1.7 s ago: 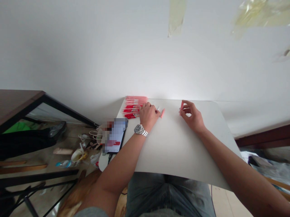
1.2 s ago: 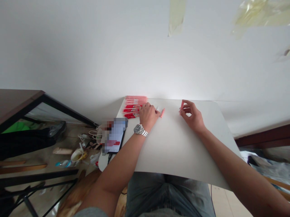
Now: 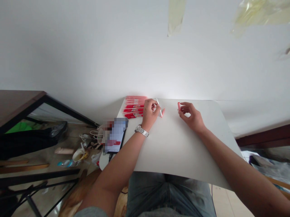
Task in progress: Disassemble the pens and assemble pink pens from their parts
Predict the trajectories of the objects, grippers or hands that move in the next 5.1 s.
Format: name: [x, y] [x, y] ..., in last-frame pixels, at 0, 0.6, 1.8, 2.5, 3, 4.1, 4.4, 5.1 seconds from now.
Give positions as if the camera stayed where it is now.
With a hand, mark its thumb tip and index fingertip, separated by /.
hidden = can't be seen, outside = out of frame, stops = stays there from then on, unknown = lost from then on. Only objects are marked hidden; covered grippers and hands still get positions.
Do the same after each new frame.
white pen refill: [159, 107] [159, 107] [164, 105] [167, 108] [167, 108] [170, 103] stops
left hand: [157, 106]/[157, 106] [160, 102]/[157, 103] [162, 103]/[158, 104] [169, 109]/[166, 108] [169, 109]/[166, 109] [162, 106]/[162, 105] [161, 109]/[163, 106] [161, 112]/[163, 110]
right hand: [179, 112]/[181, 105] [179, 113]/[179, 107] [179, 114]/[175, 110] [178, 114]/[174, 111] [178, 115]/[173, 111] [181, 111]/[178, 108] stops

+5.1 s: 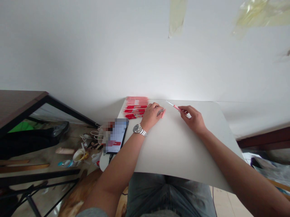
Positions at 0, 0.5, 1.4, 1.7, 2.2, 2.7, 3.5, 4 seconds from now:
pink pen lower barrel: [163, 114] [163, 114] [166, 114] [170, 116] [170, 116] [170, 116] hidden hidden
left hand: [162, 113]/[164, 110] [162, 112]/[163, 112] [162, 113]/[163, 113] [161, 110]/[162, 109] [160, 106]/[159, 105] [158, 105]/[157, 104] [160, 103]/[158, 103] [163, 105]/[161, 105]

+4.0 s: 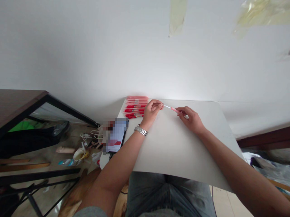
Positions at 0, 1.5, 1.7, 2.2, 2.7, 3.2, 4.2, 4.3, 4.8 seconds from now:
white pen refill: [167, 107] [173, 103] [173, 103] [173, 103] [173, 103] [172, 104] [170, 106] stops
left hand: [163, 104]/[161, 104] [160, 108]/[161, 107] [158, 109]/[159, 107] [157, 110]/[154, 111] [157, 111]/[156, 113] [160, 105]/[160, 106] [155, 100]/[156, 103] stops

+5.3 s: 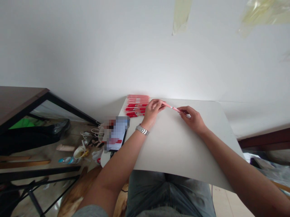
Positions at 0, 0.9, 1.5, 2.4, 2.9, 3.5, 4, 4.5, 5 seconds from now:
left hand: [162, 101]/[162, 103] [164, 104]/[164, 104] [168, 106]/[169, 107] [166, 105]/[167, 106] stops

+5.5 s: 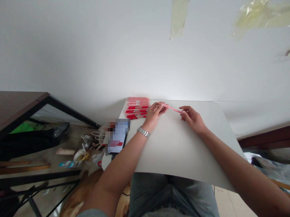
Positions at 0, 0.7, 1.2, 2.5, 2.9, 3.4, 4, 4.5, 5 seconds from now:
pink pen upper barrel with clicker: [179, 112] [179, 111] [179, 111] [178, 111] [178, 111] [183, 109] [186, 109] stops
pink pen lower barrel: [167, 107] [167, 106] [167, 107] [167, 107] [167, 107] [171, 108] [176, 115] [181, 121] [181, 120]
left hand: [163, 104]/[164, 105] [164, 104]/[165, 105] [163, 104]/[164, 105] [164, 105]/[166, 105] [164, 105]/[167, 106] [167, 108]/[167, 106] [174, 117]/[169, 117] [181, 125]/[178, 125] [181, 126]/[179, 124]
right hand: [182, 112]/[180, 110] [181, 113]/[180, 113] [180, 114]/[180, 113] [181, 113]/[181, 113] [181, 114]/[180, 115] [186, 110]/[185, 110] [190, 108]/[191, 104] [190, 107]/[191, 105] [187, 110]/[188, 103]

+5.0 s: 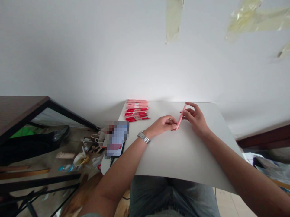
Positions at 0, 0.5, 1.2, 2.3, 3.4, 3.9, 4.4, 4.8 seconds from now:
pink pen upper barrel with clicker: [184, 110] [182, 110] [182, 110] [182, 110] [182, 107] [187, 104] [187, 103] [188, 105]
left hand: [179, 127]/[177, 125] [180, 128]/[177, 126] [180, 128]/[177, 125] [180, 128]/[178, 126] [180, 126]/[178, 123] [177, 121]/[174, 119] [167, 115]/[167, 115] [167, 115]/[167, 115]
right hand: [185, 111]/[186, 104] [183, 112]/[184, 106] [182, 113]/[183, 104] [182, 113]/[183, 105] [182, 114]/[181, 112] [185, 112]/[185, 109] [189, 110]/[189, 106] [195, 108]/[192, 107]

